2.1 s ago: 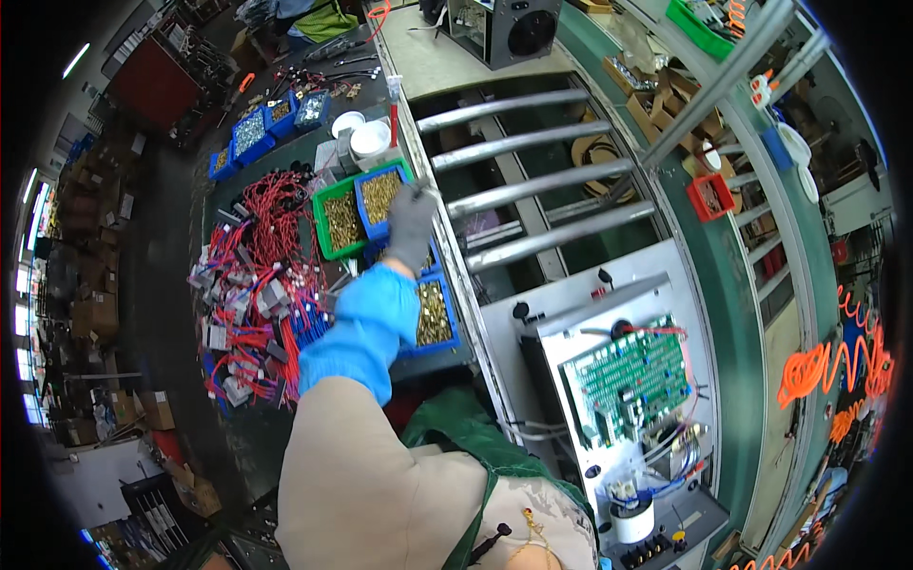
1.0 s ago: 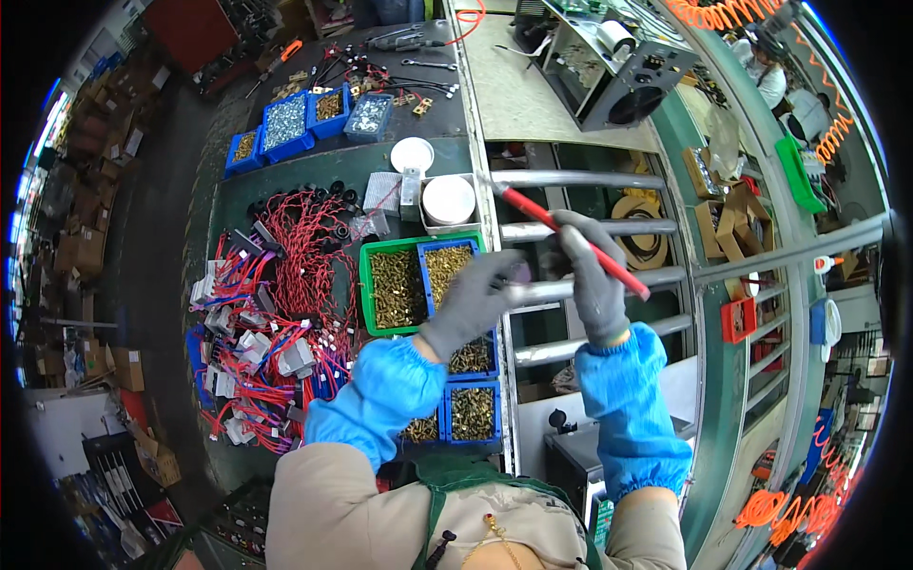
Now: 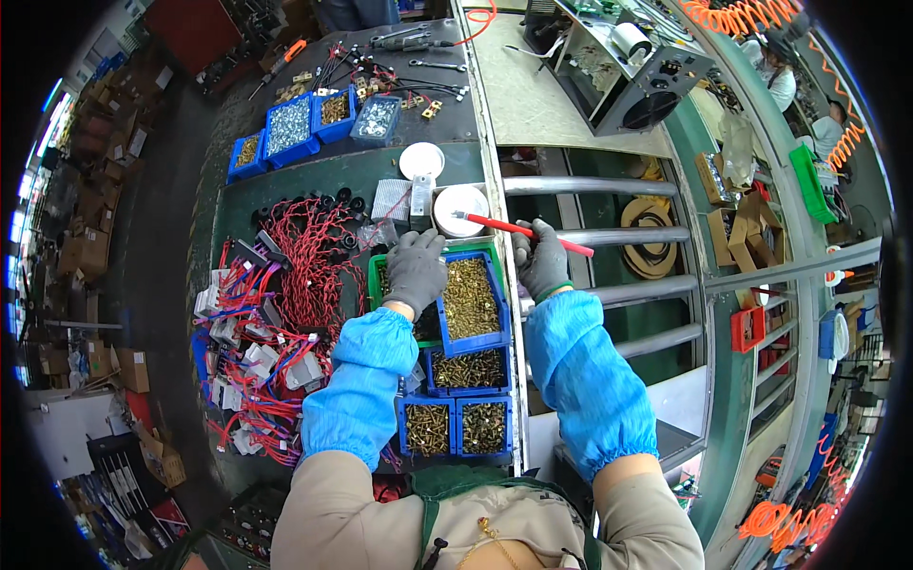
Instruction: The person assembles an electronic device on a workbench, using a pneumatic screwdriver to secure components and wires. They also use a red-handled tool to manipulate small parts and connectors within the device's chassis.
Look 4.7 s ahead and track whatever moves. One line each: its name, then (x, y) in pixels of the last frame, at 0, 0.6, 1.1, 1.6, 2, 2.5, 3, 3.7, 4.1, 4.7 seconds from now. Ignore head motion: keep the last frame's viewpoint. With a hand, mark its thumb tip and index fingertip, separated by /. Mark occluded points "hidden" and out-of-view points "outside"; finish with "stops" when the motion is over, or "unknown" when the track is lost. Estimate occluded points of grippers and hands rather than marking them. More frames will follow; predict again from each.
red-handled brush: (521, 231) (797, 361) outside outside outside outside outside outside outside outside
left hand: (439, 263)/(441, 239) (541, 347)/(551, 330) outside outside outside outside outside outside (411, 360)/(403, 347) (372, 335)/(357, 328)
right hand: (539, 221)/(523, 223) (816, 370)/(797, 357) unknown

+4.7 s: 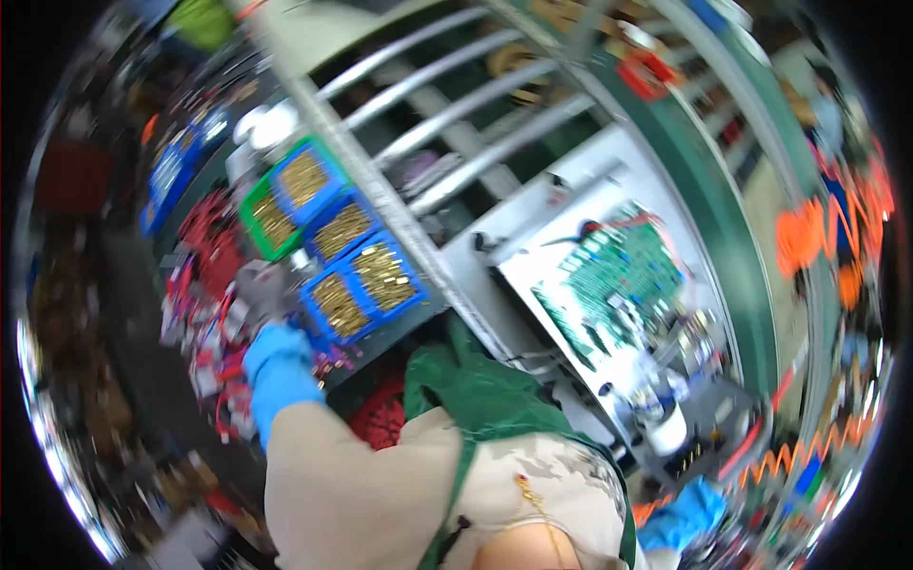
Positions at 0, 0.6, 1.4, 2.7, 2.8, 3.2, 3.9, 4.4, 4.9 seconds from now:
red-handled brush: (759, 425) (763, 408) (759, 418) (757, 420) (758, 419) (757, 418) (762, 437) (769, 258) (464, 114)
small aluminium block: hidden (820, 442) (738, 430) (729, 424) (729, 424) (729, 424) hidden hidden hidden
left hand: (271, 267)/(257, 269) (746, 396)/(769, 363) (676, 378)/(679, 368) (662, 380)/(661, 374) (666, 383)/(664, 376) (657, 371)/(661, 362) (668, 379)/(674, 373) (446, 267)/(450, 243) (244, 313)/(231, 307)
right hand: (753, 414)/(765, 400) (726, 417)/(759, 403) (729, 422)/(759, 415) (727, 425)/(754, 414) (728, 424)/(753, 416) (729, 422)/(753, 413) (744, 432)/(764, 427) (772, 312)/(775, 254) (459, 139)/(475, 101)

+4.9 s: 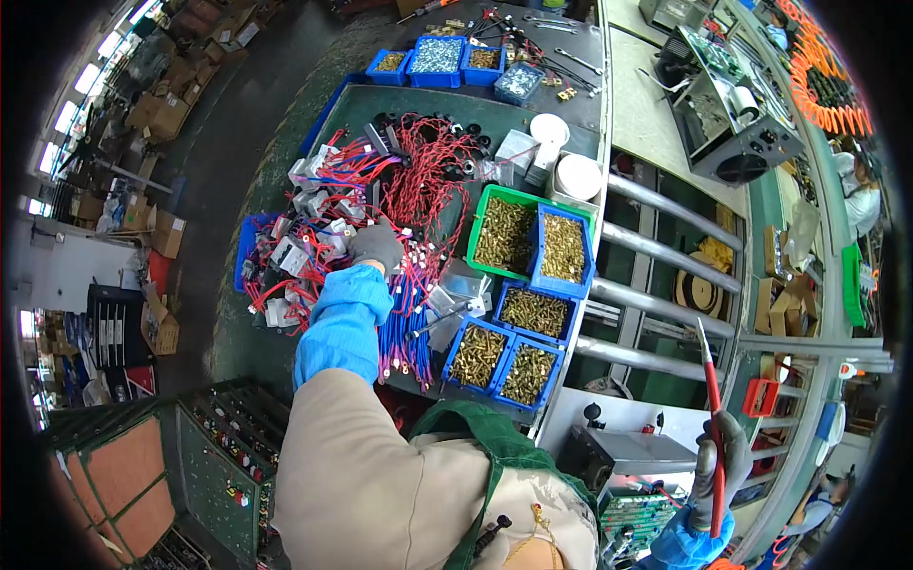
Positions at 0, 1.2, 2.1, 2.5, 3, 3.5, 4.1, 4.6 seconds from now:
red-handled brush: (716, 427) (609, 194) (634, 225) (617, 207) (633, 215) (623, 219) (625, 235) (625, 236)
rectifier module with red and blue wires: hidden (449, 240) (475, 250) (478, 251) (478, 254) (479, 255) stops
left hand: (390, 242)/(383, 221) (457, 259)/(454, 234) (482, 265)/(485, 240) (481, 267)/(486, 244) stops
right hand: (706, 446)/(722, 418) (597, 179)/(602, 183) (645, 218)/(636, 219) (609, 197)/(607, 197) (637, 203)/(630, 208) (632, 209)/(619, 210) (643, 234)/(626, 228) (642, 227)/(623, 228)

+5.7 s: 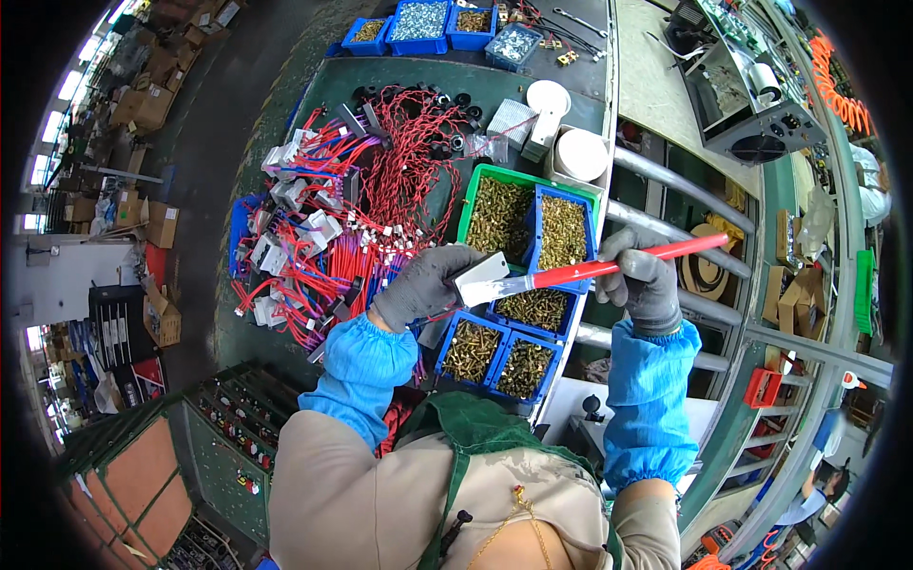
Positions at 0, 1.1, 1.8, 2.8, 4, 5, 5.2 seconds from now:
red-handled brush: (599, 268) (631, 263) (624, 288) (664, 214) (655, 235) (609, 171) (609, 171)
rectifier module with red and blue wires: (481, 278) (472, 282) (476, 287) (473, 285) (466, 282) (455, 276) (450, 269)
left hand: (482, 295)/(489, 268) (478, 296)/(484, 273) (479, 297)/(487, 275) (477, 295)/(488, 276) (473, 290)/(481, 268) (464, 286)/(470, 260) (455, 280)/(458, 255)
right hand: (628, 254)/(604, 255) (626, 258)/(611, 255) (608, 282)/(594, 278) (667, 207)/(661, 206) (651, 241)/(652, 229) (600, 220)/(592, 192) (495, 353)/(482, 336)

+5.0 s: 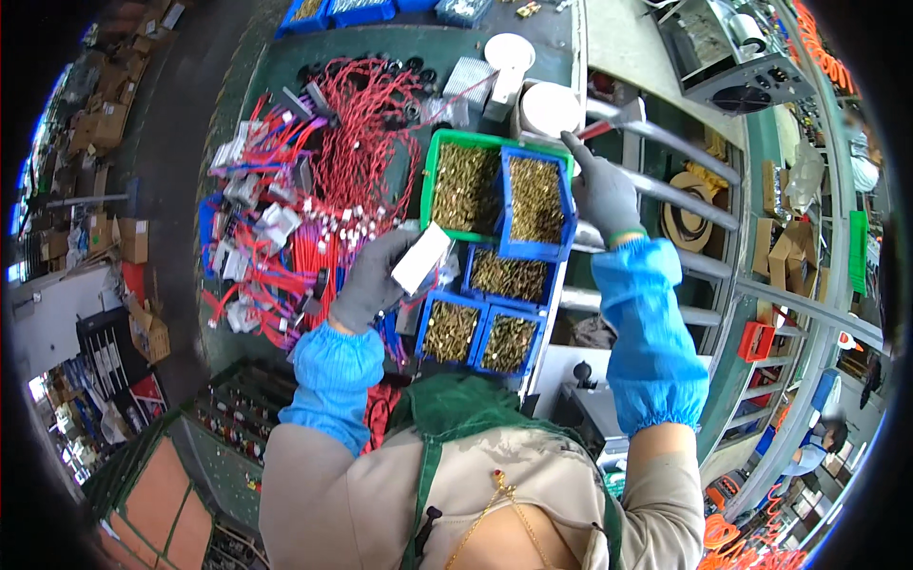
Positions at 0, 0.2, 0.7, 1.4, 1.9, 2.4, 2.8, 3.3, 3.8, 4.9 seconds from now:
rectifier module with red and blue wires: (421, 258) (415, 250) (411, 241) (413, 300) (403, 316) (424, 294) (395, 320) (371, 303) (632, 503) outside
small brass screws: hidden hidden hidden hidden (502, 323) (589, 418) (597, 461) (613, 489) (633, 560) outside
left hand: (431, 268)/(435, 239) (422, 261)/(422, 233) (390, 260)/(395, 225) (379, 308)/(384, 279) (381, 300)/(400, 294) (396, 290)/(402, 279) (384, 314)/(375, 307) (361, 277)/(383, 271) (644, 502)/(690, 469) outside
right hand: (576, 180)/(566, 150) (475, 332)/(460, 315) (445, 326)/(450, 319) (447, 322)/(456, 319) (516, 318)/(504, 311) (606, 417)/(604, 408) (611, 464)/(611, 454) (625, 495)/(625, 486) (630, 565)/(638, 558) outside

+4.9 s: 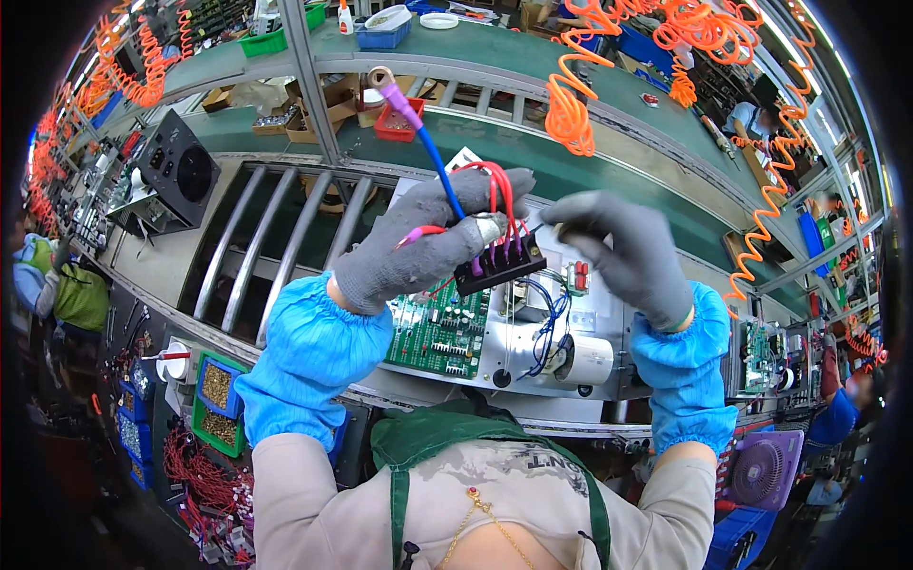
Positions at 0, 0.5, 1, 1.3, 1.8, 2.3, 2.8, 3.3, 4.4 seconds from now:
rectifier module with red and blue wires: (499, 265) (516, 262) (530, 244) (549, 240) (562, 192) (567, 193) (596, 213) (607, 283) (599, 301)
small brass screws: (549, 228) hidden hidden hidden hidden hidden (613, 207) (619, 278) hidden
pneumatic screwdriver: hidden hidden hidden hidden hidden (608, 448) (746, 412) (766, 320) (722, 280)
left hand: (497, 230)/(521, 190) (552, 196)/(529, 165) (564, 185)/(529, 165) (568, 189)/(545, 193) (549, 156)/(546, 123) (565, 159)/(558, 117) (593, 203)/(606, 183) (599, 278)/(618, 259) (596, 300)/(620, 279)
right hand: (560, 253)/(556, 228) (544, 271)/(523, 257) (547, 275)/(536, 259) (555, 289)/(550, 251) (581, 464)/(590, 455) (591, 450)/(600, 444) (756, 412)/(762, 393) (763, 314)/(776, 280) (687, 272)/(701, 243)

